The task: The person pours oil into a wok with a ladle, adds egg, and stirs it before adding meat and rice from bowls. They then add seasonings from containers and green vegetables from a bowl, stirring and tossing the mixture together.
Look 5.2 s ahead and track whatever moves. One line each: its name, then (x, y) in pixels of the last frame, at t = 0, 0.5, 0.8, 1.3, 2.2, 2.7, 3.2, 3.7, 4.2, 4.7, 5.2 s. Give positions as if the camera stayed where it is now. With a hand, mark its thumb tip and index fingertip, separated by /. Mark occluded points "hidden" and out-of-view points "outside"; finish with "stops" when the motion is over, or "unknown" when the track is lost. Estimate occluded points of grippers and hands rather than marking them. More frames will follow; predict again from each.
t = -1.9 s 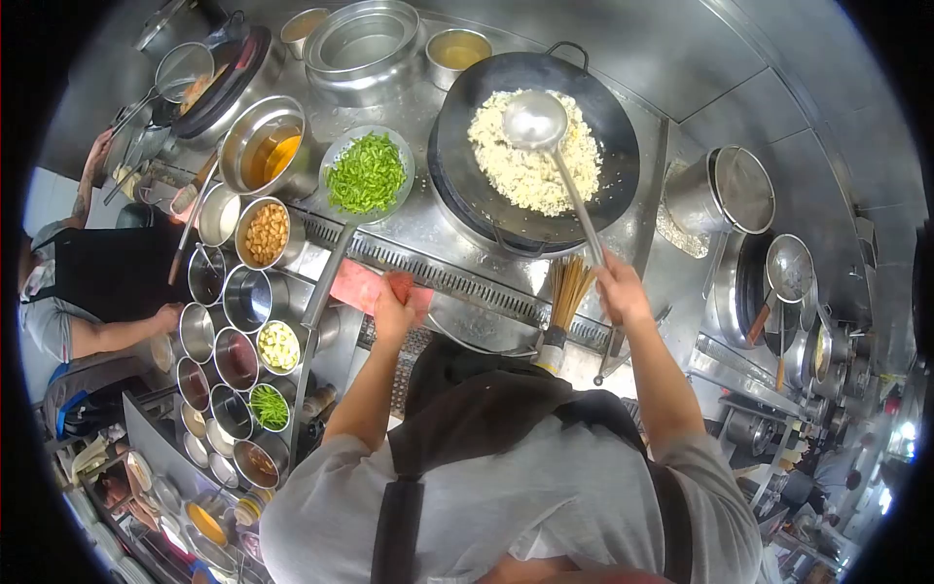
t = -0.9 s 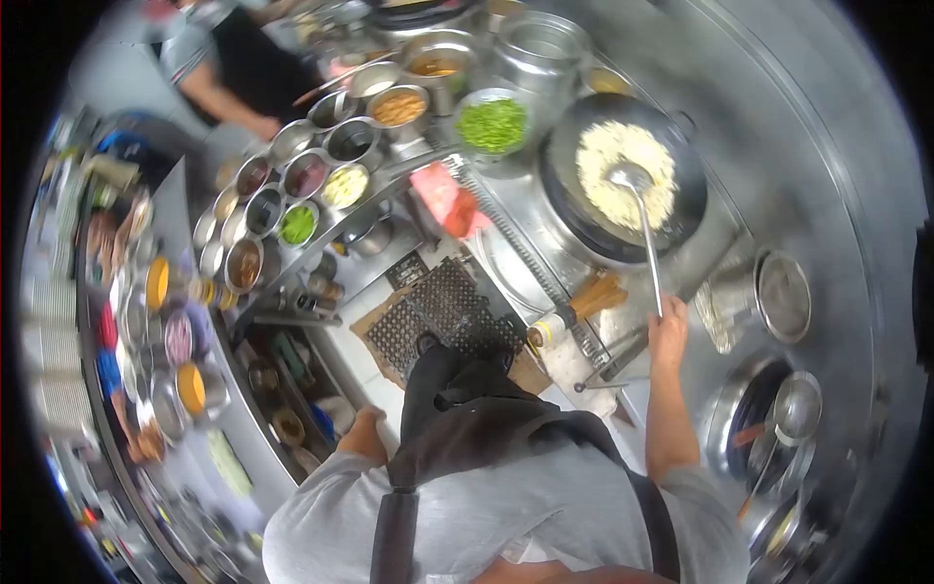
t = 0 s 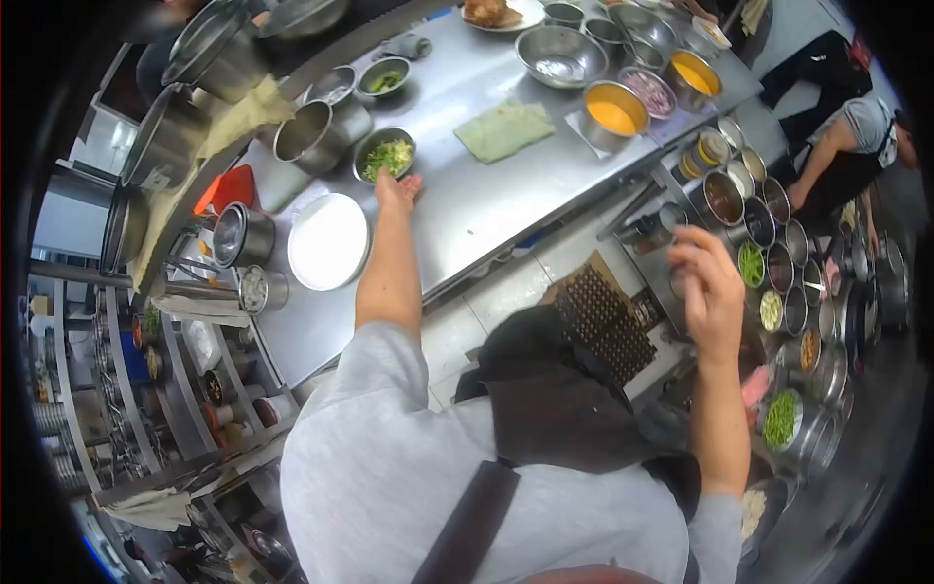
long steel ladle with wooden grip: (804, 516) (804, 516) (804, 516) (725, 582) (726, 542) (726, 542) (726, 542) (726, 542) (726, 542) (726, 542) (722, 561)
small steel bowl: (384, 156) (479, 124) (754, 313) (805, 520) (781, 360) (547, 141) (509, 169) stops
squeeze bottle with yellow bands: (702, 155) (702, 155) (702, 155) (702, 155) (702, 155) (702, 155) (702, 155) (702, 155) (705, 153) (809, 185) (807, 468)
chopped green vegetables: (387, 159) (483, 127) (759, 318) (805, 508) hidden hidden hidden hidden hidden (740, 516) (740, 516)
left hand: (391, 165)/(396, 168) (421, 145)/(423, 142) (616, 222)/(622, 214) (801, 479)/(818, 478) (727, 321)/(723, 319) (514, 161)/(512, 174) (635, 182)/(623, 180) (544, 226)/(532, 232) (707, 171)/(693, 136) (804, 196)/(810, 170) (802, 459)/(814, 461)
right hand: (695, 279)/(684, 263) (651, 477)/(652, 477) (691, 545)/(696, 549) (625, 576)/(639, 578) (679, 563)/(689, 563) (754, 395)/(757, 389) (706, 460)/(708, 456) (711, 440)/(712, 436) (709, 446)/(712, 442) (630, 484)/(632, 482) (687, 571)/(691, 574)

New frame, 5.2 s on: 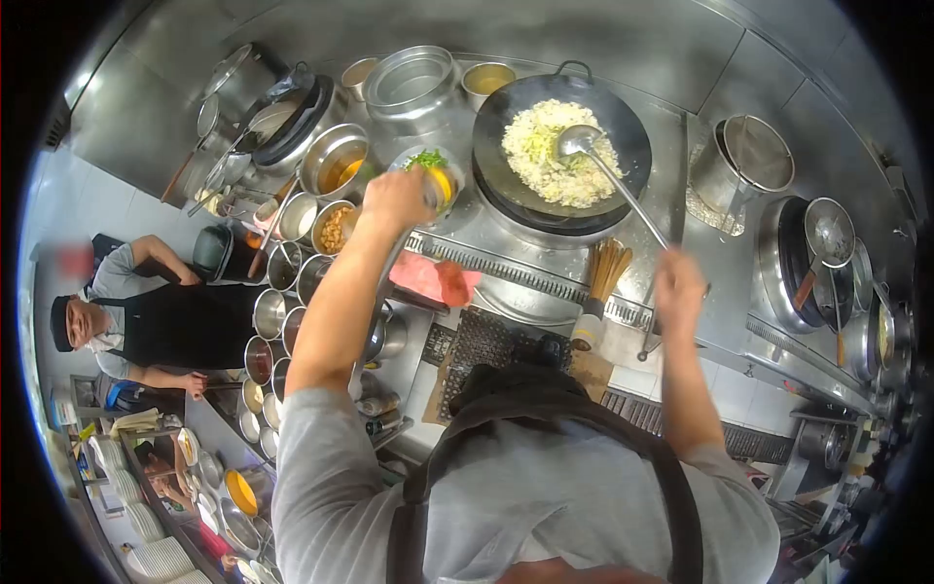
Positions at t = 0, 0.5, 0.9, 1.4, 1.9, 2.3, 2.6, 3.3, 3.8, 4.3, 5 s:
long steel ladle with wooden grip: (616, 181) (620, 188) (620, 181) (397, 142) (358, 172) (360, 165) (462, 112) (572, 167) (649, 184) (588, 193) (595, 241)
black wok: (562, 147) (562, 147) (562, 147) (562, 147) (562, 147) (562, 147) (562, 147) (562, 147) (563, 155) (549, 180) (552, 174)
small red-orange cloth: (454, 283) (454, 283) (454, 283) (454, 283) (454, 283) (454, 283) (454, 283) (466, 264) (542, 221) (509, 279) (506, 232)
squeeze bottle with yellow bands: (429, 187) (387, 288) (290, 494) (300, 481) (300, 481) (300, 481) (300, 481) (300, 481) (300, 481) hidden hidden
egg fried rice: (560, 155) (560, 155) (560, 155) (560, 155) (560, 155) (560, 155) (560, 155) (561, 162) (574, 161) (554, 139) (534, 169)
left hand: (426, 207)/(415, 170) (403, 295)/(377, 273) (296, 475)/(285, 495) (307, 470)/(294, 489) (429, 491)/(402, 500) (395, 408)/(375, 402) (433, 295)/(412, 284) (469, 247)/(471, 241) (543, 207)/(543, 203) (518, 265)/(515, 253) (511, 225)/(512, 217)
right hand: (657, 268)/(658, 256) (699, 240)/(705, 214) (651, 261)/(655, 245) (428, 215)/(431, 207) (379, 199)/(380, 194) (385, 189)/(388, 184) (506, 172)/(504, 163) (636, 240)/(628, 210) (691, 284)/(694, 249) (655, 301)/(654, 269) (665, 348)/(668, 309)

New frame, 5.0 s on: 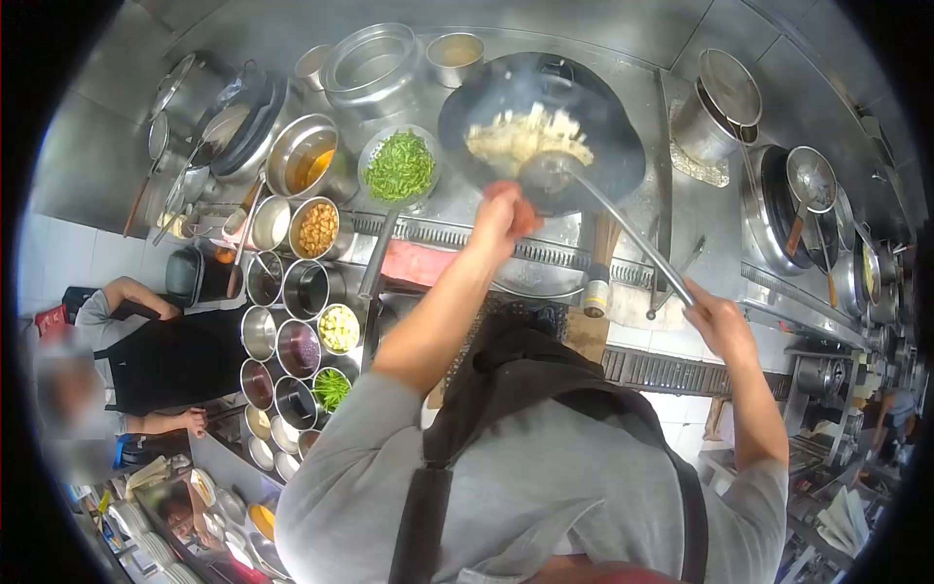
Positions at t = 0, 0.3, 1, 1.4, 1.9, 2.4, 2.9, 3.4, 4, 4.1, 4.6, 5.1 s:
long steel ladle with wooden grip: (610, 209) (601, 185) (658, 81) (578, 91) (581, 112) (581, 108) (553, 141) (628, 208) (599, 176) (598, 159) (602, 158) (618, 156)
black wok: (543, 142) (532, 164) (544, 113) (543, 110) (543, 110) (544, 111) (544, 111) (541, 161) (544, 130) (542, 139) (534, 153) (533, 147)
small red-orange cloth: (514, 209) (500, 283) (523, 186) (522, 185) (521, 185) (521, 185) (520, 185) (523, 228) (514, 198) (514, 235) (507, 261) (509, 242)
egg fried rice: (525, 139) (544, 97) (536, 112) (537, 105) (535, 107) (538, 107) (545, 97) (537, 164) (536, 128) (541, 109) (539, 101) (540, 98)
left hand: (516, 200)/(516, 192) (509, 255)/(505, 245) (526, 180)/(525, 166) (526, 182)/(524, 170) (524, 178)/(521, 167) (523, 177)/(522, 166) (524, 177)/(523, 167) (528, 205)/(531, 198) (520, 192)/(521, 183) (520, 220)/(519, 211) (515, 238)/(514, 227) (513, 221)/(513, 208)
right hand: (689, 309)/(687, 269) (675, 297)/(671, 260) (689, 230)/(694, 195) (617, 163)/(620, 143) (630, 183)/(629, 165) (626, 179)/(626, 157) (628, 219)/(620, 184) (719, 288)/(713, 250) (675, 265)/(668, 232) (665, 254)/(660, 218) (667, 256)/(662, 219) (690, 258)/(685, 220)

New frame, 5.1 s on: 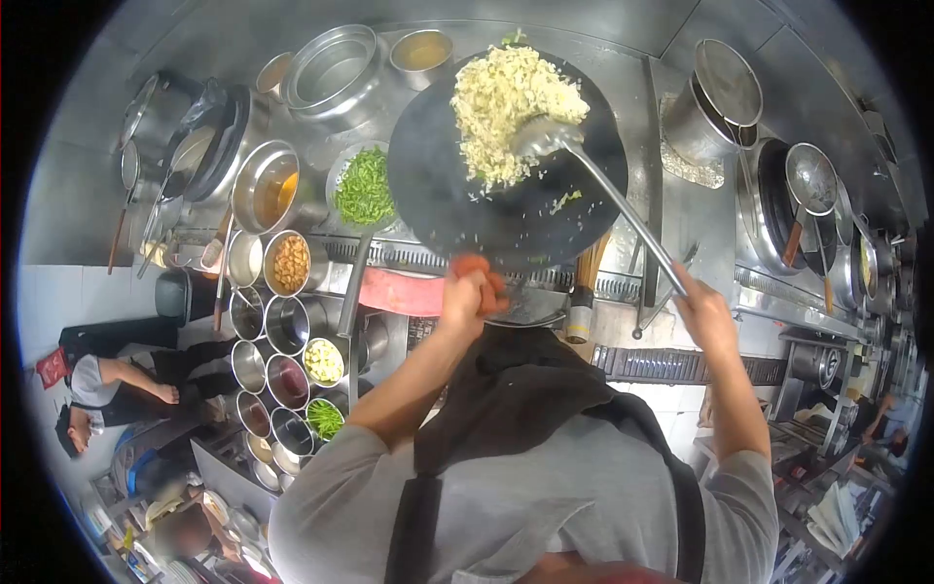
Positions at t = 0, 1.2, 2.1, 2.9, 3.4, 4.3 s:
long steel ladle with wooden grip: (601, 180) (612, 247) (602, 221) (615, 106) (543, 148) (564, 119)
black wok: (506, 165) (514, 180) (498, 187) (507, 114) stops
small red-orange cloth: (482, 283) (486, 276) (477, 294) (494, 209) stops
egg fried rice: (512, 111) (501, 199) (501, 140) (507, 120) (513, 116) (513, 124)
left hand: (485, 261)/(484, 244) (493, 245)/(496, 232) (484, 279)/(481, 264) (499, 202)/(495, 188) stops
right hand: (677, 295)/(674, 255) (712, 345)/(707, 308) (691, 341)/(686, 299) (647, 236)/(642, 206) (599, 215)/(599, 198) (614, 194)/(612, 164)

